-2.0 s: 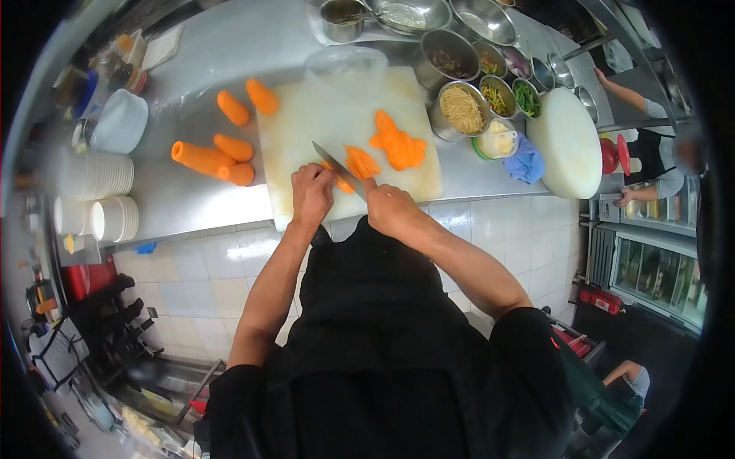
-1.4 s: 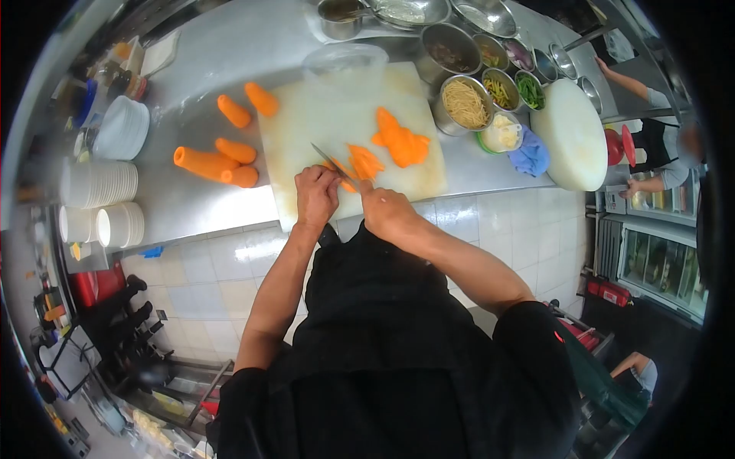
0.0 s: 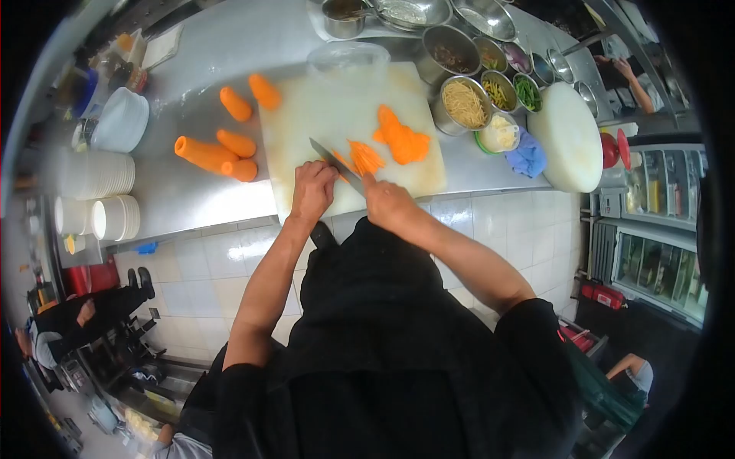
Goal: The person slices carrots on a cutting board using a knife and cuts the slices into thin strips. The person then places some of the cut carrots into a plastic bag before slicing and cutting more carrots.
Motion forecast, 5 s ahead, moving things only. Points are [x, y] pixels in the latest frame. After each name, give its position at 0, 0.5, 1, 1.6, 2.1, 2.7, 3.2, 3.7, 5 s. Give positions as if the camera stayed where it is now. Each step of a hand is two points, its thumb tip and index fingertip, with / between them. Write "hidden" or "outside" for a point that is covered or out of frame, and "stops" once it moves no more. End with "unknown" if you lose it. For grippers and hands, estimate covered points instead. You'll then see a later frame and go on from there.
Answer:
kitchen knife: [341, 169] [344, 188] [348, 187] [358, 172] [341, 170] [337, 168] [334, 171] [333, 172] [338, 175]
stack of carrot slices: [387, 118] [387, 118] [388, 130] [330, 167] [338, 183] [339, 184] [338, 187] [337, 187] [327, 183]
left hand: [331, 174]/[336, 170] [351, 129]/[363, 118] [381, 124]/[394, 121] [340, 162]/[319, 138] [329, 184]/[325, 171] [329, 178]/[331, 174] [327, 178]/[330, 176] [324, 179]/[327, 178] [321, 186]/[314, 170]
right hand: [373, 193]/[372, 182] [368, 216]/[363, 200] [369, 213]/[367, 204] [376, 194]/[379, 183] [375, 201]/[372, 190] [371, 192]/[370, 183] [369, 201]/[367, 193] [364, 195]/[364, 188] [372, 207]/[371, 198]

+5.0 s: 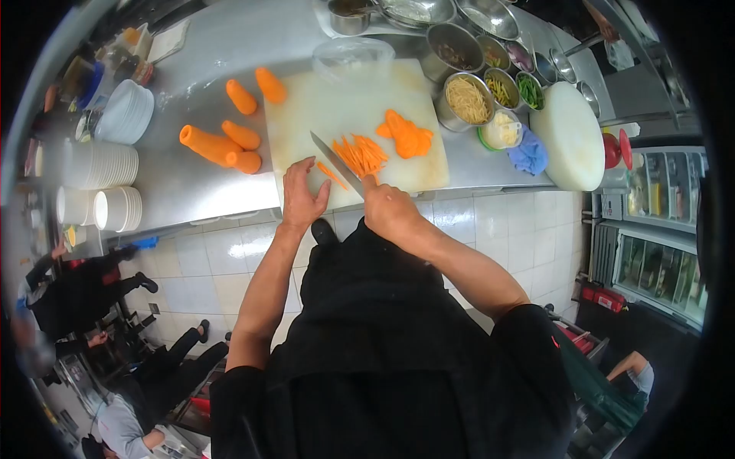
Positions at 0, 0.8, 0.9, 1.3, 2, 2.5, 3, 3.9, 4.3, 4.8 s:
kitchen knife: [342, 166] [338, 189] [347, 182] [356, 172] [363, 166] [346, 161] [346, 160] [338, 160] stops
stack of carrot slices: [399, 127] [399, 127] [399, 127] [398, 131] [334, 117] [337, 170] stops
left hand: [325, 178]/[318, 162] [301, 149]/[299, 138] [323, 131]/[326, 121] [400, 130]/[417, 125] [348, 121]/[335, 92] [334, 176]/[323, 150] [329, 163]/[332, 159] [325, 164]/[329, 161] stops
right hand: [375, 199]/[374, 189] [371, 210]/[366, 197] [376, 204]/[371, 189] [380, 193]/[377, 184] [385, 184]/[385, 172] [382, 190]/[376, 175] [385, 183]/[379, 169] [374, 185]/[369, 172] [371, 181]/[367, 168] [372, 183]/[369, 174]

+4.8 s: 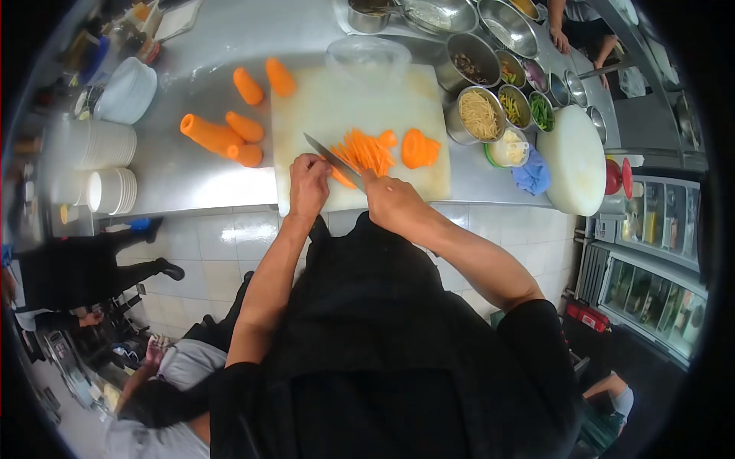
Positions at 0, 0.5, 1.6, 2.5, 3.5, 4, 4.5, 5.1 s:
kitchen knife: [338, 163] [336, 168] [335, 172] [356, 180] [345, 168] [344, 172] [338, 170] [339, 177]
small carrot slice: [388, 139] [388, 139] [388, 139] [389, 139] [335, 170] [333, 172] [331, 173] [332, 179]
left hand: [324, 167]/[328, 165] [323, 168]/[326, 165] [319, 170]/[322, 167] [389, 132]/[388, 120] [328, 165]/[331, 164] [326, 167]/[329, 165] [322, 170]/[325, 168] [322, 172]/[325, 170]
right hand: [376, 192]/[373, 183] [367, 191]/[365, 181] [370, 197]/[367, 186] [380, 203]/[375, 189] [378, 201]/[376, 192] [375, 205]/[374, 195] [367, 201]/[367, 192] [368, 209]/[368, 201]

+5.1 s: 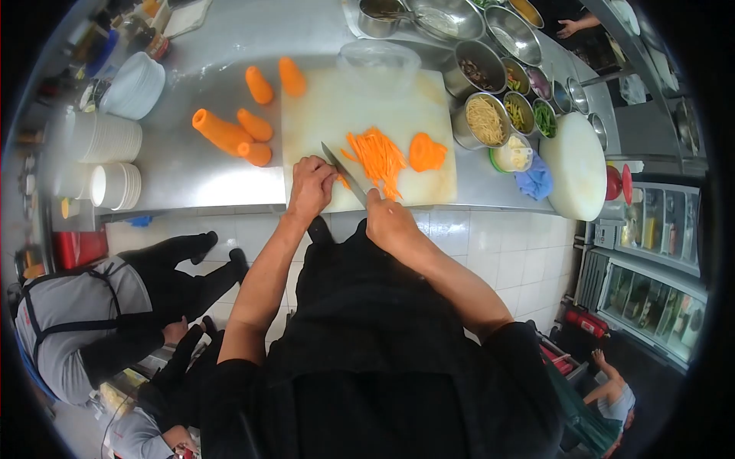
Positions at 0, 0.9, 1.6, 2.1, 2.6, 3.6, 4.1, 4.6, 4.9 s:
kitchen knife: [349, 178] [377, 170] [343, 185] [344, 185] [369, 174] [363, 168] [358, 168] stops
stack of carrot slices: [421, 151] [421, 151] [426, 156] [419, 156] [366, 130] [347, 176] stops
left hand: [332, 173]/[335, 171] [353, 166]/[355, 159] [420, 156]/[439, 156] [414, 160]/[433, 151] [390, 135]/[384, 112] [338, 165]/[339, 160] stops
right hand: [377, 210]/[377, 202] [394, 193]/[401, 183] [372, 218]/[366, 197] [372, 217]/[368, 206] [386, 193]/[384, 181] [394, 199]/[391, 186] [388, 198]/[388, 187] [392, 198]/[389, 189] [388, 200]/[384, 185]

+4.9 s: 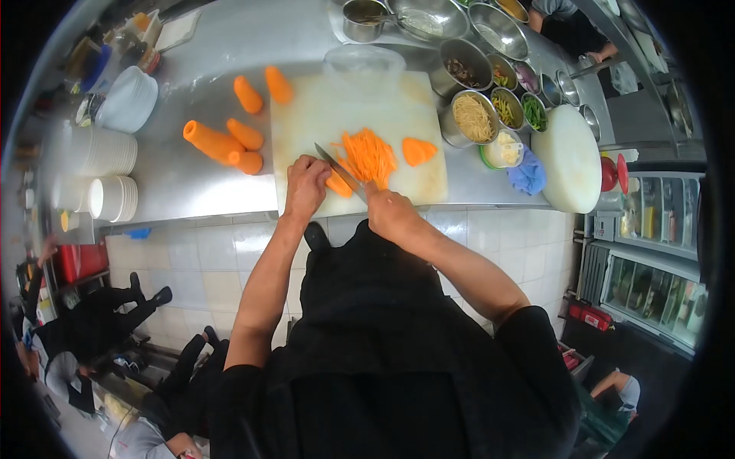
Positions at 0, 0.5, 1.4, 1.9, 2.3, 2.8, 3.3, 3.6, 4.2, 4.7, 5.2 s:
kitchen knife: [345, 174] [339, 170] [336, 176] [335, 177] [334, 178] [335, 180] [337, 185] [342, 178] [341, 176] [341, 174] [364, 172]
stack of carrot slices: [419, 151] [419, 151] [419, 151] [419, 151] [419, 151] [419, 151] [419, 151] [419, 151] [419, 152] [406, 156] [367, 136]
left hand: [325, 169]/[327, 166] [324, 172]/[327, 167] [322, 174]/[325, 173] [320, 176]/[323, 175] [318, 179]/[322, 176] [318, 179]/[322, 177] [317, 182]/[316, 176] [317, 181]/[316, 176] [413, 151]/[436, 140] [411, 160]/[426, 152] [376, 140]/[387, 127]
right hand: [377, 202]/[373, 187] [375, 200]/[371, 186] [371, 203]/[368, 191] [371, 206]/[367, 190] [372, 207]/[369, 198] [368, 203]/[366, 191] [371, 211]/[369, 198] [373, 206]/[369, 193] [372, 206]/[366, 186] [364, 204]/[356, 186] [384, 197]/[380, 183]

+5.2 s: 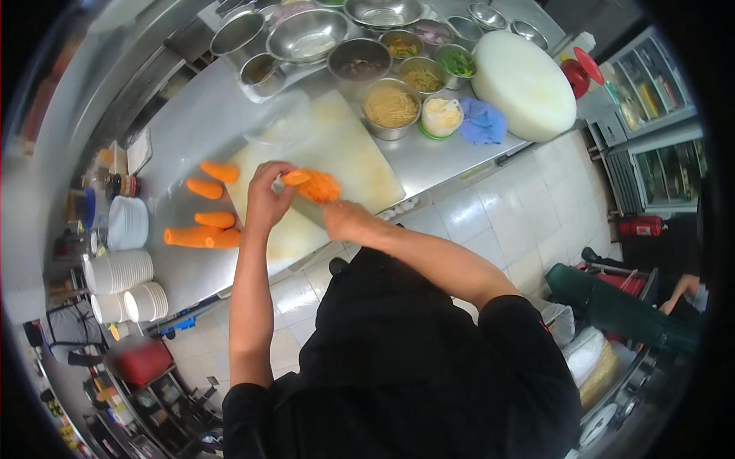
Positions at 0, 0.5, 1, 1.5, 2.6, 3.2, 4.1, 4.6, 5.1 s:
kitchen knife: [308, 209] [294, 217] [293, 221] [285, 221] [278, 226] stops
stack of carrot slices: [295, 178] [283, 226] [283, 226] [285, 222] [283, 231] [279, 232] [283, 233] stops
left hand: [292, 182]/[292, 167] [291, 234]/[283, 227] [278, 225]/[272, 222] [278, 225]/[277, 222] [279, 230]/[278, 226] [276, 235]/[272, 231] [278, 235]/[278, 233] stops
right hand: [333, 222]/[328, 211] [326, 232]/[325, 226] [327, 232]/[327, 227] [324, 234]/[318, 225] [311, 237]/[308, 230] [311, 234]/[306, 227] [311, 234]/[307, 226] [310, 237]/[307, 233] [316, 235]/[312, 229]

